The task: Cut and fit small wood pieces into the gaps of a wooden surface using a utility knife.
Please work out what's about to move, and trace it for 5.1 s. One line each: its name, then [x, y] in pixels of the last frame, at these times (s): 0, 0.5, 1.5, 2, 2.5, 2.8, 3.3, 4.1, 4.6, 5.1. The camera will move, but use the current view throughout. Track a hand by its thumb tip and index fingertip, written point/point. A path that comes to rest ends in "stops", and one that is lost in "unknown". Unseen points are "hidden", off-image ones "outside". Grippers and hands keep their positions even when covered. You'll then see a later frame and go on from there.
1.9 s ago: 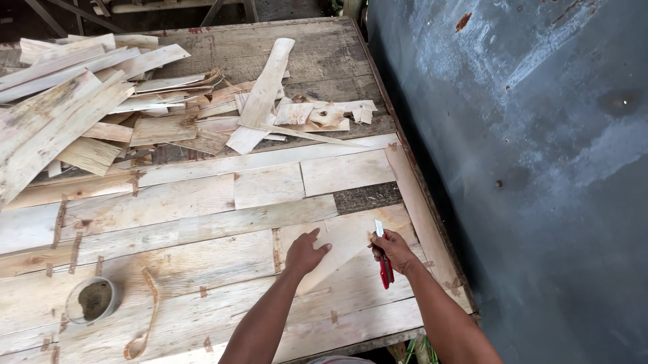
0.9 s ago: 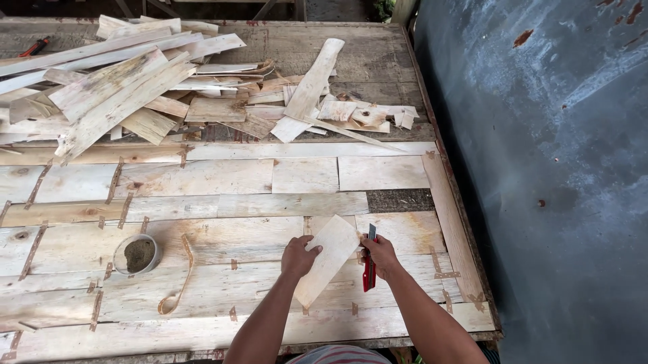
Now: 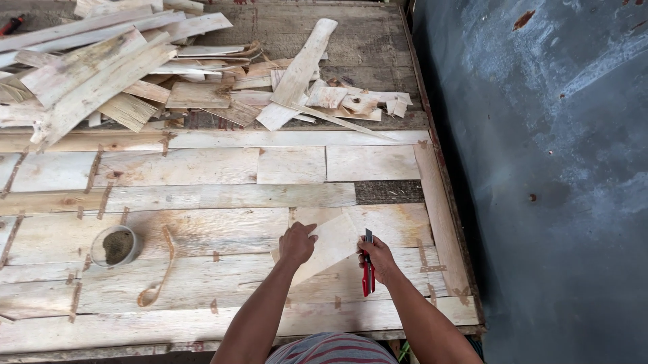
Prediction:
red utility knife: [368, 264] [427, 250] [427, 224] [427, 224] [427, 225] [426, 223] [428, 223] [463, 214] [460, 203] [459, 205]
small rectangular pale wood veneer piece: [320, 248] [382, 219] [388, 194] [388, 195] [387, 196] [387, 196] [386, 196] [395, 188] stops
left hand: [314, 236]/[315, 225] [355, 218]/[338, 206] [356, 207]/[348, 202] [350, 213]/[342, 205] [352, 212]/[346, 202] [357, 211]/[351, 203] [358, 212]/[351, 206] [412, 194]/[414, 185] stops
right hand: [358, 244]/[359, 240] [420, 228]/[423, 226] [420, 204]/[423, 202] [420, 204]/[422, 202] [420, 204]/[422, 203] [419, 204]/[421, 203] [419, 204]/[422, 204] [439, 204]/[441, 205] stops

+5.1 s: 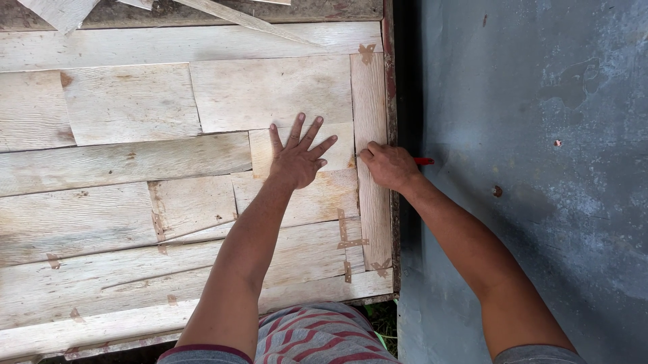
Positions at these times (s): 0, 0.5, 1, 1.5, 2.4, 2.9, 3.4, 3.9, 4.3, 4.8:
red utility knife: [398, 160] [397, 153] [399, 149] [404, 160] [347, 178] [209, 250] [127, 304] [103, 329] [117, 340] [141, 333]
small rectangular pale wood veneer piece: [302, 150] [302, 150] [303, 150] [303, 158] [264, 240] [211, 277] [154, 322] [134, 344] [152, 355] [180, 345]
left hand: [326, 160]/[333, 138] [325, 160]/[333, 138] [326, 160]/[333, 136] [349, 166]/[363, 154] [279, 187]/[277, 182] [160, 250]/[160, 245] [106, 301]/[109, 297] [83, 336]/[88, 330] [96, 353]/[100, 346] [129, 340]/[135, 341]
right hand: [367, 162]/[367, 158] [366, 161]/[363, 155] [365, 157]/[369, 154] [368, 169]/[376, 168] [302, 188]/[306, 184] [193, 252]/[201, 248] [114, 309]/[122, 306] [95, 337]/[103, 331] [109, 346]/[116, 340] [135, 342]/[144, 334]

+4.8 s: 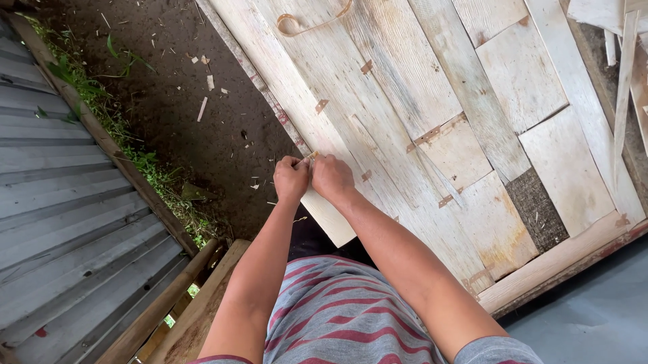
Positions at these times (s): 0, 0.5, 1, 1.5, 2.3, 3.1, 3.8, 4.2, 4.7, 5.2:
red utility knife: [324, 169] [322, 170] [329, 172] [327, 175] [327, 178] [340, 195] [344, 202] [351, 208] [361, 219] [369, 231]
left hand: [308, 161]/[302, 165] [310, 160]/[305, 163] [311, 159]/[306, 161] [310, 158]/[306, 162] [310, 159]/[306, 164] [309, 159]/[305, 161] [327, 171]/[296, 158] [324, 168]/[302, 159] stops
right hand: [316, 168]/[321, 171] [318, 169]/[321, 169] [329, 182]/[334, 179] [328, 185]/[330, 182] [329, 190]/[332, 187] [345, 206]/[345, 204] [350, 213]/[349, 208] [356, 220]/[357, 216] [363, 231]/[366, 228] [368, 242]/[374, 239]

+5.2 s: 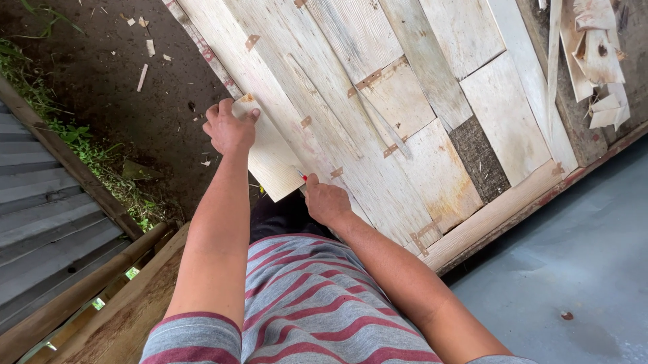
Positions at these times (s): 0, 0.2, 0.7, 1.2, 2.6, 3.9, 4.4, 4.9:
red utility knife: [309, 182] [311, 185] [324, 192] [258, 119] [268, 138] [282, 153] [289, 163] [295, 170]
left hand: [257, 112]/[233, 104] [257, 112]/[232, 104] [257, 114]/[231, 103] [245, 117]/[236, 104] [242, 117]/[234, 106] [252, 117]/[233, 108] stops
right hand: [307, 193]/[315, 191] [310, 195]/[317, 194] [320, 201]/[330, 198] [256, 131]/[265, 126] [270, 150]/[274, 148] [282, 166]/[288, 163] [289, 175]/[295, 172] [296, 183]/[301, 180]

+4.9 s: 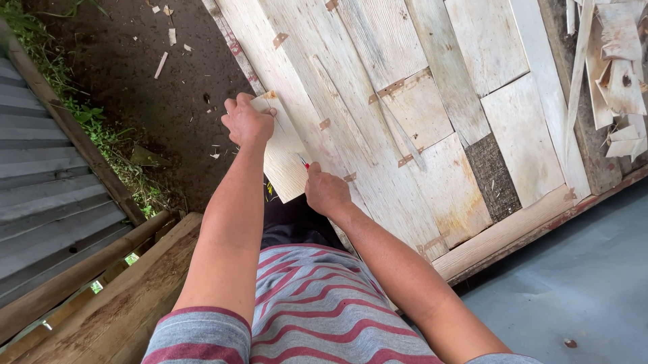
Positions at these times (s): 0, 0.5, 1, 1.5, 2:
red utility knife: [310, 170] [316, 178] [318, 185] [322, 191] [326, 199]
right hand: [310, 183]/[314, 181] [314, 191]/[320, 188] [314, 197]/[323, 193] [319, 202]/[327, 199] [324, 209]/[332, 205]

